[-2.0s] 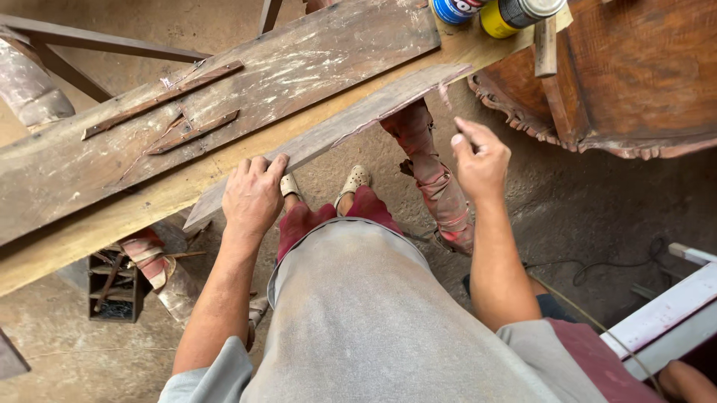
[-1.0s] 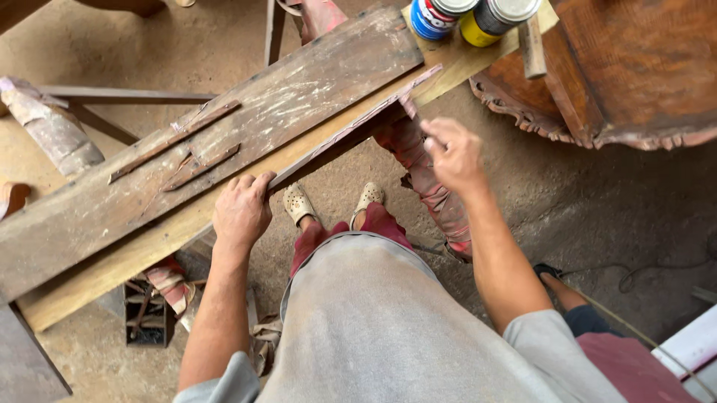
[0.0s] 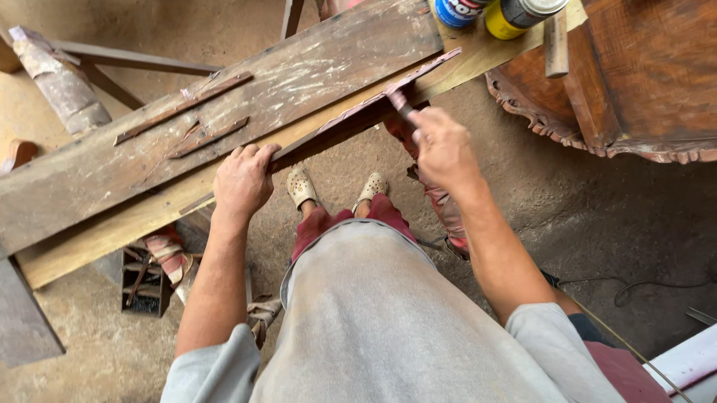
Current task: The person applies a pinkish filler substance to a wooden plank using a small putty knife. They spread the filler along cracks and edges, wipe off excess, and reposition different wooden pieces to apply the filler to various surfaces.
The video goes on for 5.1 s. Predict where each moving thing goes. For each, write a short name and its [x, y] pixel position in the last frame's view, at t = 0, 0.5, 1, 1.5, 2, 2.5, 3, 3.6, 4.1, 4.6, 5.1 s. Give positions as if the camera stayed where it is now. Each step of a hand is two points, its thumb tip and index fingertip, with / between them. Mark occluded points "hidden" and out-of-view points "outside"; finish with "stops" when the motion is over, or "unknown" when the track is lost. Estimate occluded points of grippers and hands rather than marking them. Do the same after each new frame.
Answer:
short brown wooden plank with pink filler on its edge: [327, 132] [334, 147] [334, 140] [323, 139] [316, 142] [319, 146] [318, 140] [321, 145] [324, 145] [311, 140] [313, 141]
small putty knife with black handle: [408, 113] [381, 149] [346, 160] [349, 136] [335, 146] [340, 149] [305, 167] [297, 175] [281, 188] [284, 174] [288, 198]
left hand: [272, 166]/[277, 152] [276, 175]/[281, 161] [239, 193]/[240, 179] [234, 193]/[235, 176] [232, 190]/[236, 175] [228, 196]/[237, 178] [230, 195]/[240, 178] [231, 196]/[240, 181] [235, 195]/[243, 177] [227, 209]/[221, 195] [225, 211]/[222, 193]
right hand: [420, 137]/[413, 119] [398, 163]/[391, 146] [349, 175]/[349, 153] [353, 164]/[347, 141] [356, 165]/[347, 147] [354, 170]/[346, 153] [317, 192]/[311, 175] [315, 194]/[302, 178] [306, 204]/[294, 189] [302, 195]/[290, 177] [302, 212]/[291, 193]

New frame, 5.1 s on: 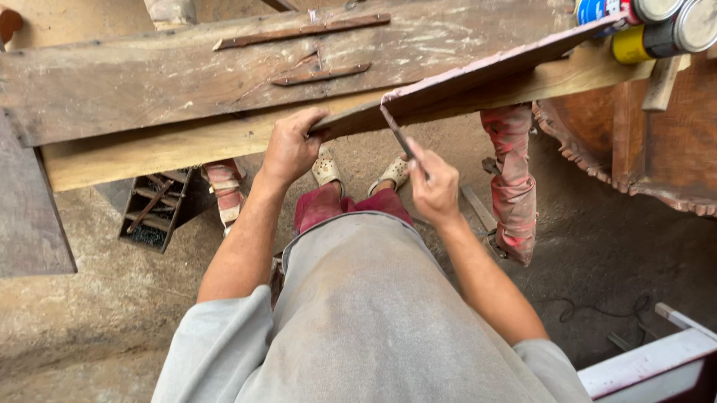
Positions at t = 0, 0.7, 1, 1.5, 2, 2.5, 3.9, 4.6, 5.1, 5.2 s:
short brown wooden plank with pink filler on its edge: [454, 85] [461, 94] [463, 92] [466, 93] [466, 92] [466, 96] [468, 97] [461, 93] stops
small putty knife with black handle: [400, 137] [439, 113] [410, 133] [406, 126] [395, 145] [391, 136] [378, 142] [365, 145] [369, 141] [350, 152]
left hand: [318, 130]/[326, 109] [334, 125]/[340, 114] [336, 125]/[340, 113] [340, 126]/[340, 114] [338, 125]/[338, 115] [338, 125]/[337, 117] [340, 129]/[339, 116] [334, 130]/[337, 118] stops
right hand: [409, 156]/[407, 132] [452, 144]/[448, 120] [420, 156]/[417, 136] [420, 154]/[418, 135] [410, 167]/[404, 147] [404, 162]/[397, 144] [390, 166]/[382, 148] [379, 169]/[371, 152] [378, 164]/[372, 147] [368, 170]/[360, 153]

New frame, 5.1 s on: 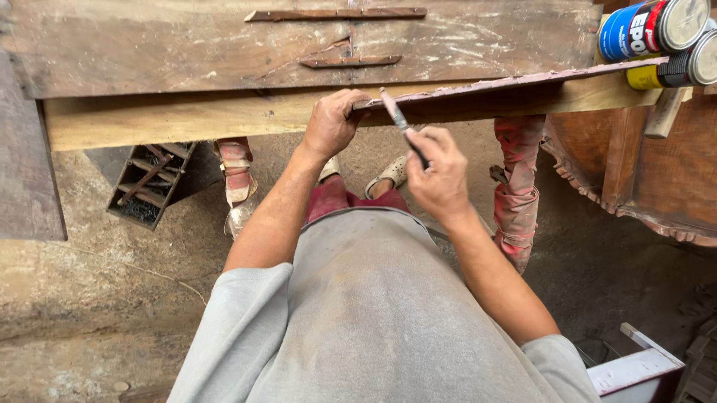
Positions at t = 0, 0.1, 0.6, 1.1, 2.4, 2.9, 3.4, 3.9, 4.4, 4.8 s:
short brown wooden plank with pink filler on its edge: [495, 95] [497, 93] [497, 93] [507, 87] [501, 87] [501, 92] [505, 89] [508, 84] [504, 91] [495, 95]
small putty knife with black handle: [404, 127] [384, 135] [403, 133] [451, 117] [494, 122] [489, 127] [494, 121] [468, 129] [590, 124] [507, 144]
left hand: [367, 109]/[368, 98] [363, 109]/[368, 98] [365, 108]/[370, 99] [368, 108]/[371, 97] [370, 109]/[368, 97] [369, 108]/[367, 97] [368, 107]/[366, 95] [365, 108]/[367, 95] [353, 126]/[369, 110] [358, 133]/[371, 116]
right hand: [410, 151]/[407, 133] [399, 156]/[395, 137] [418, 160]/[413, 139] [448, 147]/[453, 129] [498, 151]/[503, 128] [494, 149]/[494, 129] [494, 147]/[497, 127] [487, 154]/[486, 134] [600, 126]/[599, 109] [526, 147]/[517, 137]

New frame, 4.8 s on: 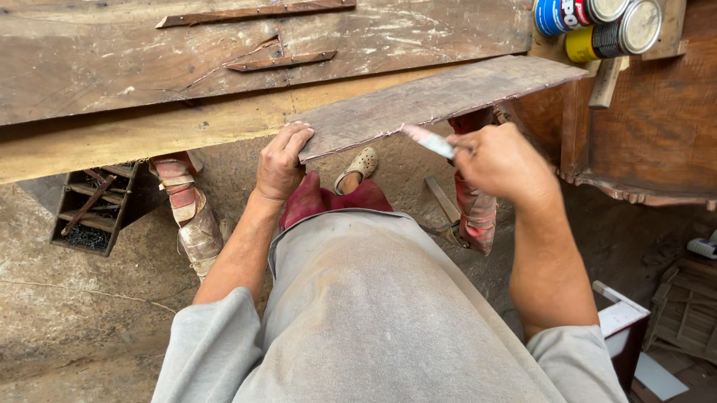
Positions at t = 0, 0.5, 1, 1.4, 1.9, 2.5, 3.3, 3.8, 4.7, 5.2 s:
short brown wooden plank with pink filler on its edge: [431, 101] [436, 105] [441, 103] [438, 82] [177, 86] [135, 137] [122, 191] [73, 235] [75, 206] [109, 146]
small putty knife with black handle: [446, 149] [423, 152] [485, 122] [519, 173] [376, 97] [366, 52] outside outside outside [149, 117]
left hand: [300, 146]/[310, 129] [304, 148]/[311, 130] [307, 150]/[319, 136] [324, 127]/[318, 133] [73, 195]/[76, 191] [85, 276]/[95, 277] [114, 246]/[129, 234] [126, 283]/[130, 268] [132, 272]/[126, 260] [134, 258]/[89, 259]
right hand: [463, 152]/[455, 141] [435, 159]/[429, 140] [498, 146]/[496, 118] [529, 185]/[524, 162] [396, 112]/[385, 100] [385, 67]/[374, 49] outside outside outside [175, 138]/[146, 105]

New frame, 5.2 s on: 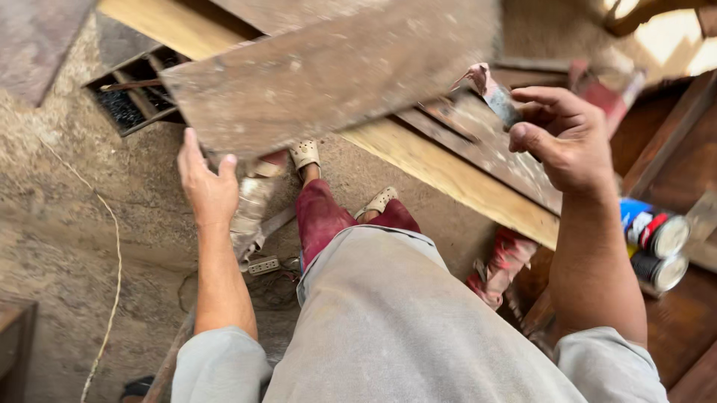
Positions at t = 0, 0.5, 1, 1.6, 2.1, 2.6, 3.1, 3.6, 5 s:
short brown wooden plank with pink filler on its edge: [334, 69] [346, 141] stops
small putty knife with black handle: [504, 109] [547, 186] [531, 180] [495, 156] [456, 149] [442, 141] [475, 145] [472, 137] [479, 140]
left hand: [236, 160]/[195, 129] [411, 186]/[411, 158] [412, 175]/[400, 133] [408, 164]/[378, 131] [398, 159]/[377, 133] [382, 151]/[382, 127] [384, 152]/[383, 128] [379, 153]/[377, 143] unknown
right hand: [511, 133]/[514, 102] [547, 195]/[542, 181] [528, 191]/[530, 178] [506, 165]/[501, 154] [478, 153]/[461, 147] [462, 146]/[457, 139] [496, 149]/[483, 143] [501, 132]/[483, 136] [509, 141]/[490, 142]

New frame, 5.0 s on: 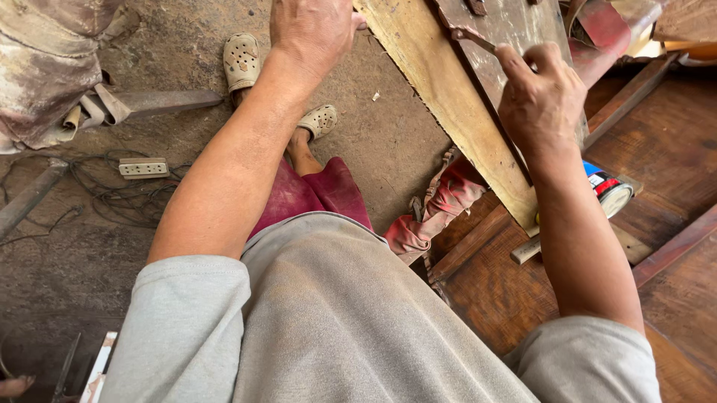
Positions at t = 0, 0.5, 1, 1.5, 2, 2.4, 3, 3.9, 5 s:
small putty knife with black handle: [487, 46] [478, 50] [451, 41] [483, 101] [465, 141] [449, 154] [432, 130] [418, 116] [423, 154]
right hand: [525, 63]/[501, 55] [506, 79]/[491, 58] [461, 71]/[475, 55] [499, 109]/[492, 98] [465, 160]/[466, 143] [446, 161]/[451, 148] [430, 140]/[435, 127] [416, 123]/[421, 110] [411, 164]/[427, 149]

